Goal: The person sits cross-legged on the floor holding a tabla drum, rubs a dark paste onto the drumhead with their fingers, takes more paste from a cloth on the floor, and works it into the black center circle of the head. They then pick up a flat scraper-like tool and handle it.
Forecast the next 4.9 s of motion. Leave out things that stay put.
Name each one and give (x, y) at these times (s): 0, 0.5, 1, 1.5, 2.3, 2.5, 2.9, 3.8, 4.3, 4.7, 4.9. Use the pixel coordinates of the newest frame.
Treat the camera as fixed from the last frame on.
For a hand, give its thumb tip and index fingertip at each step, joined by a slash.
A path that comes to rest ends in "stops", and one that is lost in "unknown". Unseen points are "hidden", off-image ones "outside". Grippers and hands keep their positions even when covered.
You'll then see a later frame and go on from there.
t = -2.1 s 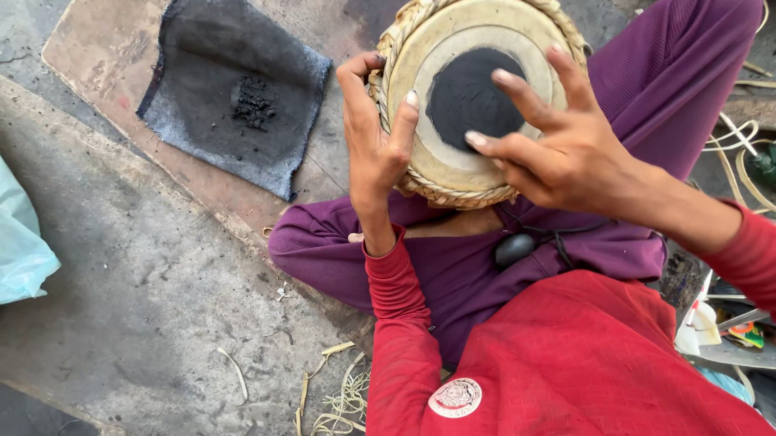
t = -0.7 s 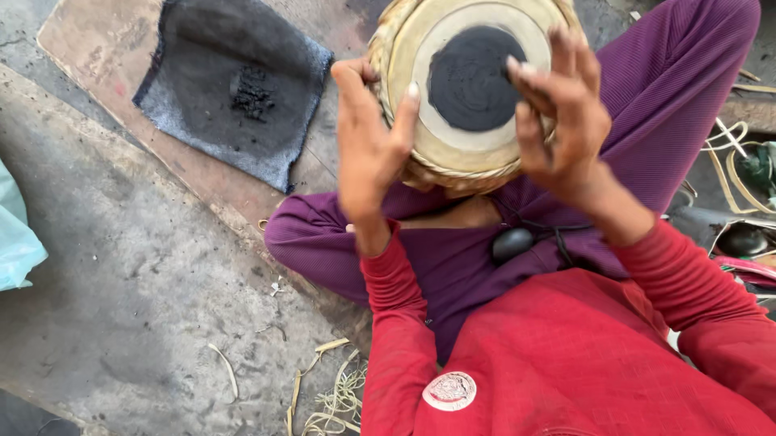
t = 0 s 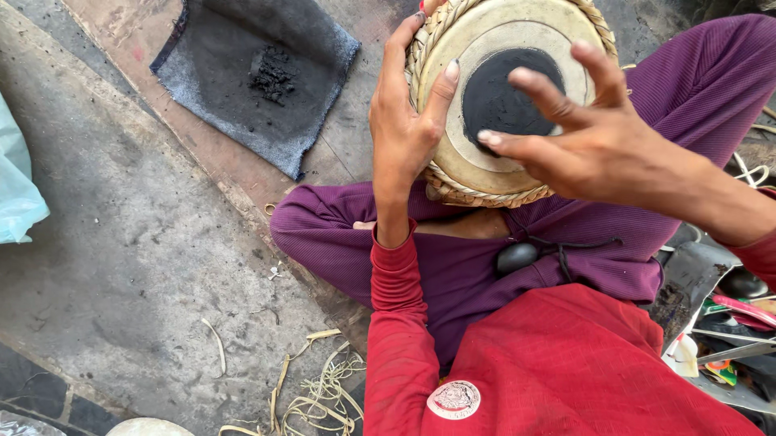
left hand: (451, 67)/(416, 17) (452, 73)/(417, 23) (453, 75)/(420, 21) (449, 77)/(416, 28) (449, 76)/(417, 25) (448, 74)/(416, 26) (447, 78)/(414, 30) (450, 77)/(415, 31) (440, 83)/(405, 40) (446, 80)/(401, 46) (421, 94)/(376, 74)
right hand: (538, 146)/(497, 142) (556, 144)/(520, 127) (554, 114)/(535, 94) (525, 140)/(500, 128) (534, 111)/(514, 87) (547, 140)/(524, 120) (513, 142)/(495, 124) (547, 106)/(533, 82) (511, 140)/(486, 126) (549, 137)/(551, 107) (552, 125)/(542, 100)

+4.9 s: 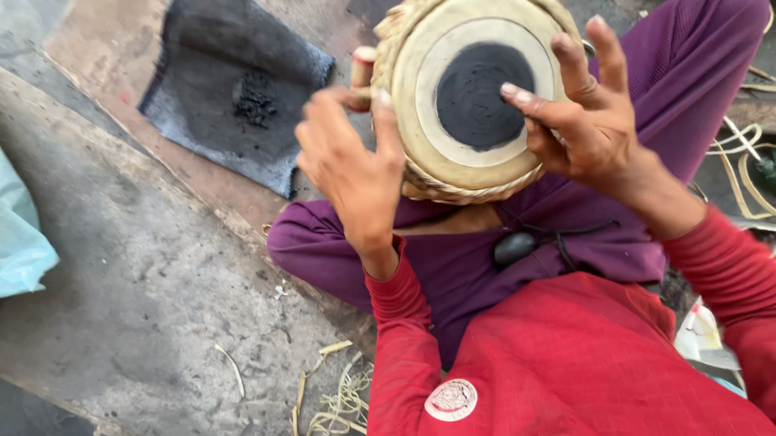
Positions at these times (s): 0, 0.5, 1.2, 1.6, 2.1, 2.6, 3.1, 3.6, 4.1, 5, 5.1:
left hand: (395, 99)/(349, 86) (406, 73)/(378, 38) (406, 75)/(381, 43) (407, 74)/(382, 43) (404, 79)/(382, 52) (408, 83)/(386, 49) (411, 84)/(390, 57) (412, 86)/(392, 56) (412, 86)/(390, 54) (410, 91)/(388, 63) (408, 91)/(387, 64)
right hand: (529, 112)/(514, 90) (522, 127)/(493, 119) (520, 138)/(498, 121) (517, 135)/(498, 113) (518, 141)/(497, 123) (510, 117)/(494, 98) (497, 134)/(477, 124) (503, 158)/(477, 142) (521, 105)/(507, 81) (514, 132)/(497, 114) (507, 156)/(486, 139)

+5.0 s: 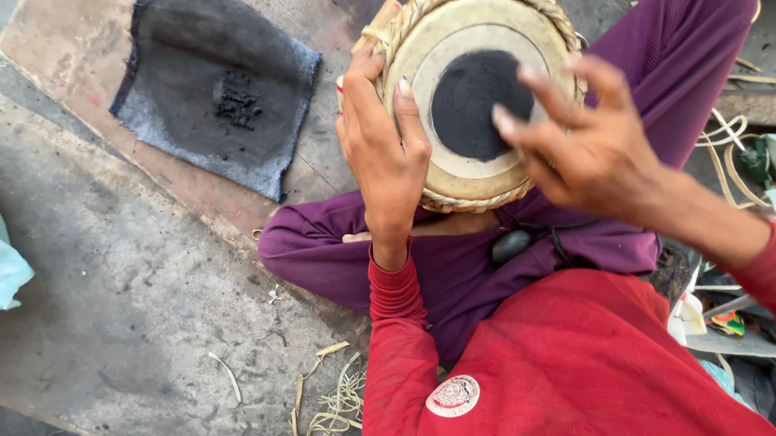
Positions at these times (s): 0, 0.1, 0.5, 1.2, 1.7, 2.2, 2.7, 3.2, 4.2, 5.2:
left hand: (401, 88)/(377, 59) (398, 88)/(376, 60) (401, 93)/(379, 68) (349, 122)/(310, 111) (403, 81)/(371, 43) (406, 85)/(382, 69) (406, 85)/(389, 75) (409, 84)/(384, 49) (412, 81)/(395, 63) (404, 81)/(389, 59)
right hand: (509, 128)/(491, 111) (502, 153)/(480, 137) (484, 153)/(477, 144) (547, 60)/(561, 20) (507, 161)/(472, 146) (506, 108)/(498, 96) (522, 161)/(483, 161) (528, 109)/(504, 87) (529, 134)/(502, 118) (502, 147)/(480, 132)

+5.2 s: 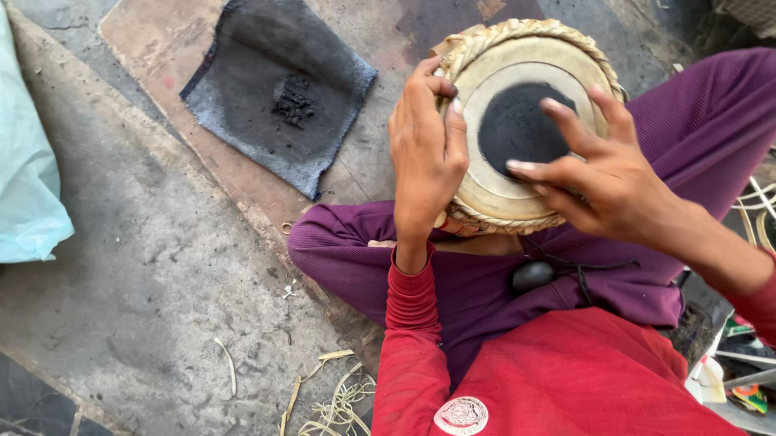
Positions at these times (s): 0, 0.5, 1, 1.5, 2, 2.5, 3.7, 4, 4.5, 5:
tabla drum with black center: (525, 131) (520, 130) (520, 128) (521, 127) (524, 130) (530, 116) (542, 126) stops
left hand: (454, 106)/(445, 85) (450, 110)/(439, 77) (449, 109)/(431, 63) (451, 109)/(433, 66) (457, 116)/(444, 84) (425, 106)/(395, 85) (471, 108)/(453, 71) (471, 110)/(457, 83) stops
right hand: (538, 180)/(519, 162) (549, 129)/(538, 105) (523, 156)/(498, 139) (539, 173)/(523, 151) (566, 112)/(569, 92) (610, 105)/(623, 64) (563, 183)/(530, 159) (553, 176)/(527, 157) (573, 169)/(552, 143) (576, 148)/(560, 115)

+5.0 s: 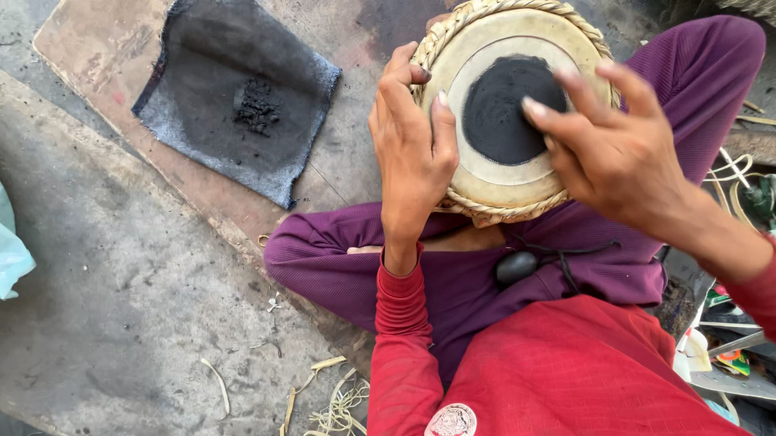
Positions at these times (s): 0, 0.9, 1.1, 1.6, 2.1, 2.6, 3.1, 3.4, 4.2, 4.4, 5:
tabla drum with black center: (512, 113) (512, 114) (512, 112) (511, 111) (507, 110) (513, 109) (515, 111) (514, 109) (512, 110) (509, 112) (494, 110)
left hand: (439, 101)/(419, 72) (441, 102)/(428, 75) (439, 101)/(423, 70) (438, 102)/(425, 74) (432, 99)/(416, 67) (438, 95)/(414, 67) (441, 99)/(416, 66) (440, 95)/(417, 62) (436, 96)/(419, 68) (432, 100)/(419, 75) (403, 99)/(383, 77)
right hand: (547, 134)/(528, 102) (529, 146)/(513, 123) (537, 132)/(528, 97) (525, 148)/(498, 131) (542, 154)/(526, 128) (549, 148)/(540, 117) (523, 143)/(497, 132) (555, 99)/(538, 72) (547, 148)/(508, 141) (528, 151)/(502, 136) (539, 108)/(532, 82)

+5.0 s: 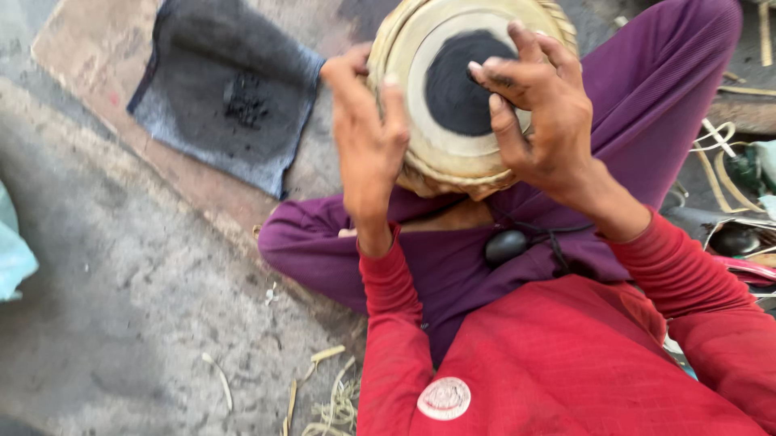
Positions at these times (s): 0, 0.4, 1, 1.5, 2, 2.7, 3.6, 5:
left hand: (382, 82)/(362, 62) (356, 66)/(325, 46) (409, 59)/(373, 36) (416, 64)/(378, 53) (416, 68)/(378, 56) (414, 71)/(376, 58) (415, 65)/(379, 58) (416, 70)/(371, 44)
right hand: (514, 84)/(504, 57) (531, 78)/(506, 58) (491, 126)/(466, 107) (519, 77)/(501, 52) (504, 117)/(473, 109) (508, 130)/(490, 111) (510, 81)/(504, 52) (494, 108)/(468, 96)

